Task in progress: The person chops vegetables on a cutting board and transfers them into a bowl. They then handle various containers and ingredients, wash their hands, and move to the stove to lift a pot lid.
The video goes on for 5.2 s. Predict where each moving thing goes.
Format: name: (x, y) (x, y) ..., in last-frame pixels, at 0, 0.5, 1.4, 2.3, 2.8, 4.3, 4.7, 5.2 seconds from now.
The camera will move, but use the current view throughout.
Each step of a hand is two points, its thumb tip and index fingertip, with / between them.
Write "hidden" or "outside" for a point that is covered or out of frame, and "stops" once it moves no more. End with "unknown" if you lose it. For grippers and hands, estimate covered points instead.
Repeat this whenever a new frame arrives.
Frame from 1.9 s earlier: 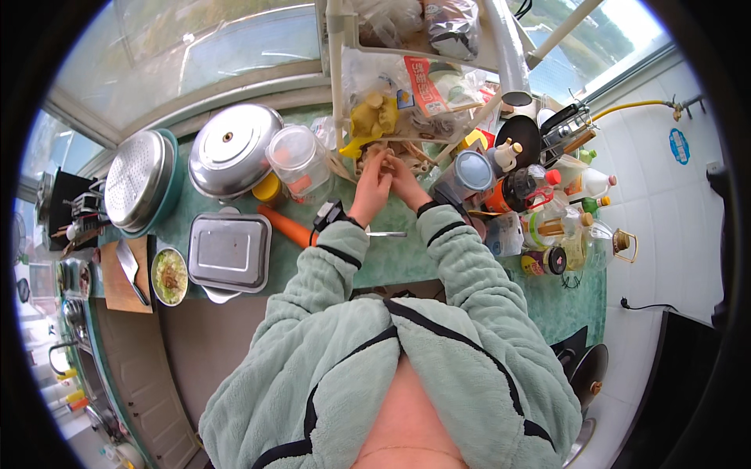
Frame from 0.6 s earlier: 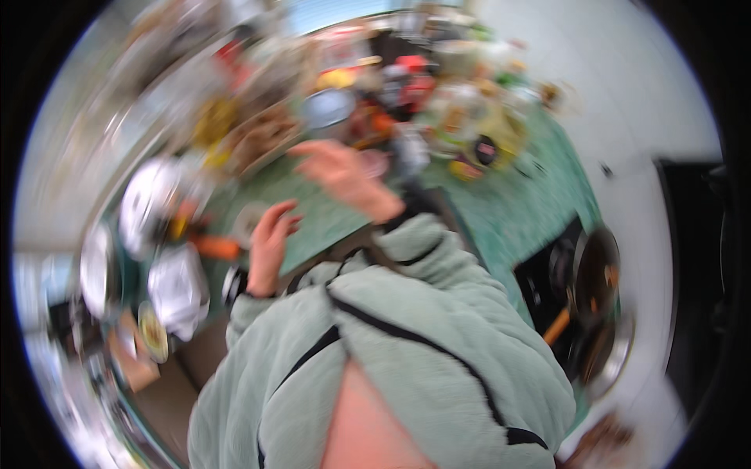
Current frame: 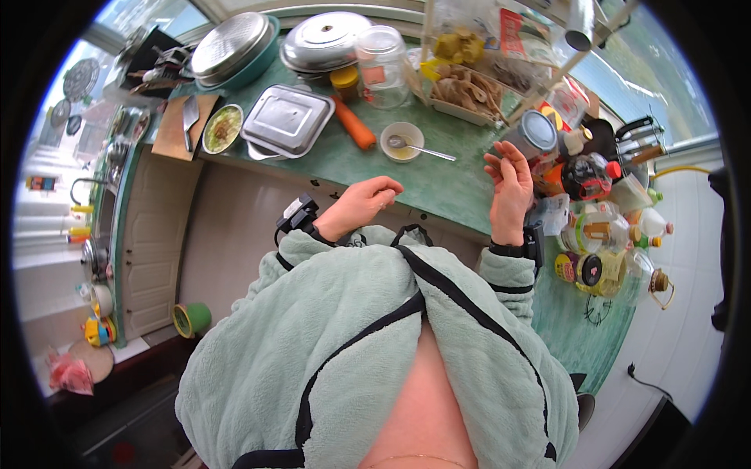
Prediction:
left hand: (393, 194)/(400, 192) (285, 225)/(295, 218) (166, 270)/(173, 265) (102, 267)/(105, 263) (78, 255)/(79, 250) (99, 211)/(97, 209) (101, 211)/(103, 206) (102, 211)/(105, 209)
right hand: (507, 160)/(506, 145) (372, 153)/(365, 139) (163, 218)/(159, 219) (100, 177)/(99, 183) (75, 149)/(72, 155) (95, 208)/(95, 211) (104, 214)/(102, 215) (96, 206)/(97, 210)

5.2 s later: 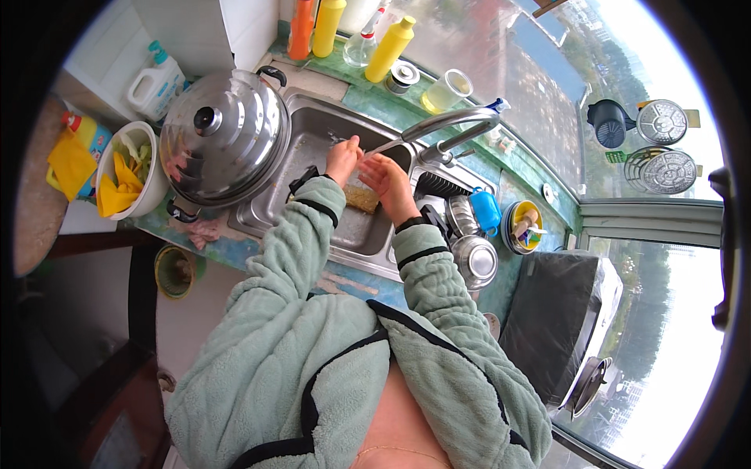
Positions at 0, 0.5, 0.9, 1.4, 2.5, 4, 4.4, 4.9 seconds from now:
left hand: (360, 144)/(361, 153) (350, 156)/(355, 151) (354, 152)/(370, 157) (362, 160)/(364, 162) (359, 198)/(351, 186) (160, 437)/(155, 433) (174, 420)/(161, 424) (168, 403)/(162, 397)
right hand: (378, 162)/(368, 158) (361, 145)/(352, 147) (353, 153)/(348, 156) (337, 179)/(331, 161) (369, 203)/(369, 187) (155, 407)/(159, 418) (130, 430)/(126, 415) (164, 283)/(157, 273)

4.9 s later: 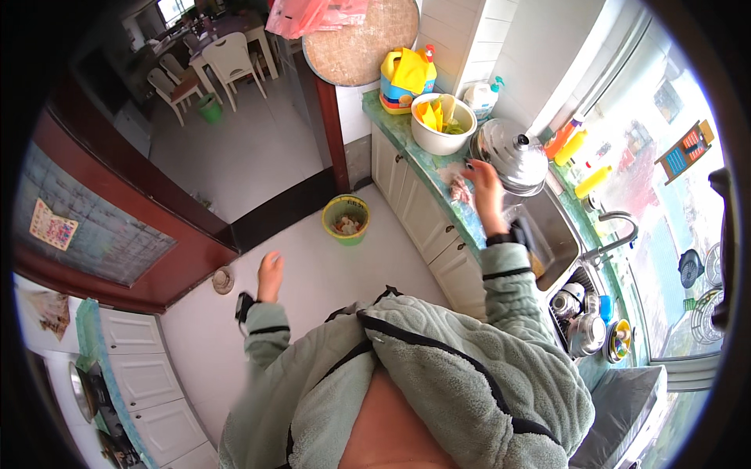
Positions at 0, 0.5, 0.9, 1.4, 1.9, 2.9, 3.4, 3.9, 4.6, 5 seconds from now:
left hand: (281, 260)/(279, 253) (306, 196)/(320, 189) (265, 244)/(279, 257) (253, 368)/(253, 363) (229, 394)/(232, 383) (242, 399)/(239, 408) (192, 346)/(186, 354) (164, 347)/(161, 346) (190, 378)/(192, 379) (189, 367)/(192, 368)
right hand: (472, 173)/(470, 166) (316, 209)/(313, 198) (294, 270)/(275, 262) (355, 228)/(350, 218) (318, 216)/(303, 208) (259, 248)/(256, 243) (209, 223)/(211, 225) (172, 241)/(170, 246) (188, 282)/(185, 284) (190, 276)/(187, 278)

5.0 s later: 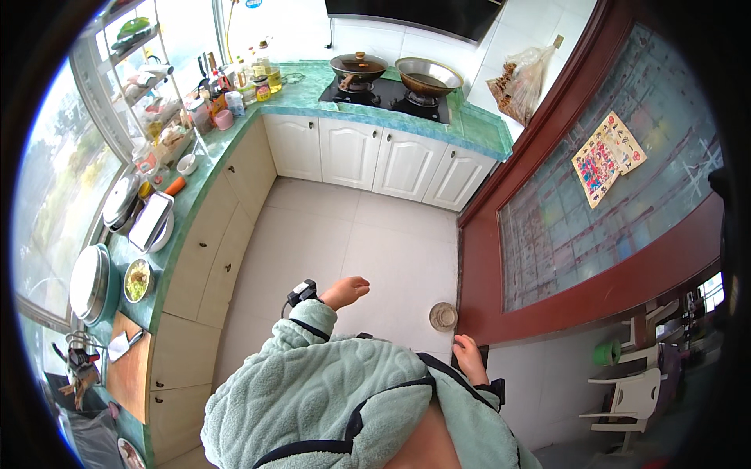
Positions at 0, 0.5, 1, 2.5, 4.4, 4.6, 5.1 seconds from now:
left hand: (366, 288)/(367, 285) (343, 293)/(344, 290) (310, 229)/(314, 227) (341, 177)/(341, 183) (343, 175)/(345, 181) (348, 177)/(349, 182) (351, 191)/(353, 195)
right hand: (454, 346)/(455, 338) (437, 319)/(435, 311) (409, 193)/(403, 189) (399, 182)/(395, 190) (401, 187)/(404, 191) (393, 196)/(398, 199) (386, 206)/(383, 206)

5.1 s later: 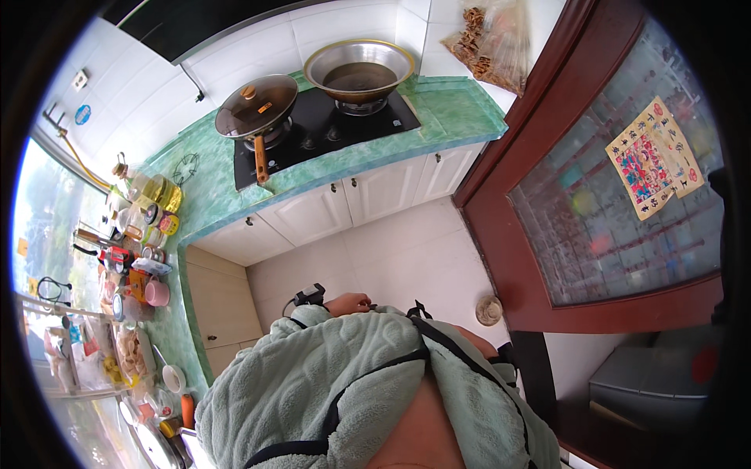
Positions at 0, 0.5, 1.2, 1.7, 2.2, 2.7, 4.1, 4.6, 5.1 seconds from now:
glass lid with wooden knob: (256, 104) (256, 104) (256, 104) (256, 104) (256, 104) (256, 104) (256, 104) (255, 108) (256, 75)
left hand: (368, 309)/(369, 303) (335, 320)/(337, 307) (344, 319)/(348, 314) (339, 277)/(344, 272) (324, 266)/(328, 261) (260, 182)/(278, 183) (236, 188)/(248, 188) (225, 237)/(232, 235) (226, 250)/(231, 245)
right hand: (437, 340)/(428, 330) (453, 345)/(448, 334) (456, 306)/(452, 300) (412, 292)/(407, 284) (407, 266)/(409, 262) (397, 252)/(397, 248) (308, 87)/(305, 84) (249, 98)/(260, 83) (258, 57)/(264, 53)

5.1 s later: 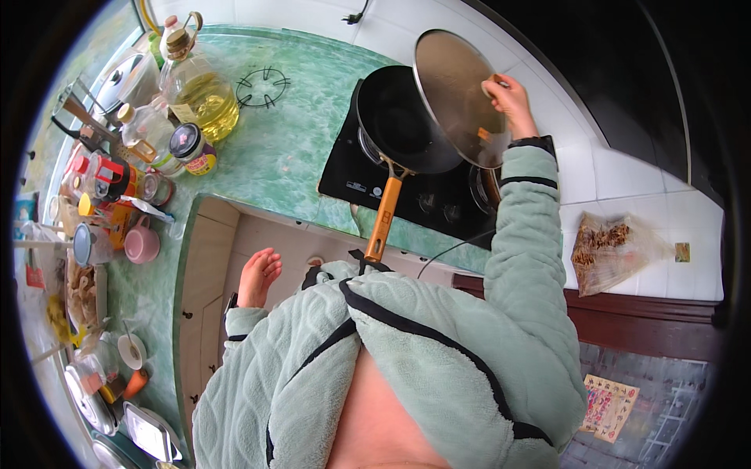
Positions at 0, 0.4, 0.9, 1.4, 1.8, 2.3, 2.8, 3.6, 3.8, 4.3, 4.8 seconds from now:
glass lid with wooden knob: (462, 98) (442, 125) (415, 116) (412, 117) (415, 117) (415, 117) (415, 117) (410, 115) (398, 112) (334, 65) (304, 60)
black wok with wooden handle: (405, 120) (405, 120) (405, 120) (405, 120) (405, 120) (410, 123) (414, 129) (409, 125) (399, 121) (343, 76) (313, 72)
round black wire trivet: (263, 88) (263, 88) (263, 88) (263, 88) (263, 88) (263, 88) (267, 86) (289, 69) (289, 69) (271, 72) hidden
left hand: (265, 255)/(272, 250) (304, 221)/(311, 218) (263, 250)/(269, 246) (288, 214)/(296, 209) (328, 192)/(335, 189) (287, 128)/(281, 126) (282, 113)/(277, 105) (370, 206)/(366, 218) (338, 148)/(338, 158) (299, 112)/(296, 103) (289, 115)/(289, 105)
right hand: (485, 84)/(488, 80) (459, 104)/(463, 99) (424, 101)/(434, 93) (420, 105)/(432, 96) (421, 182)/(418, 178) (395, 195)/(379, 197) (393, 196)/(381, 194) (394, 192)/(392, 192) (390, 194)/(386, 194) (350, 144)/(345, 146) (319, 122)/(317, 125)

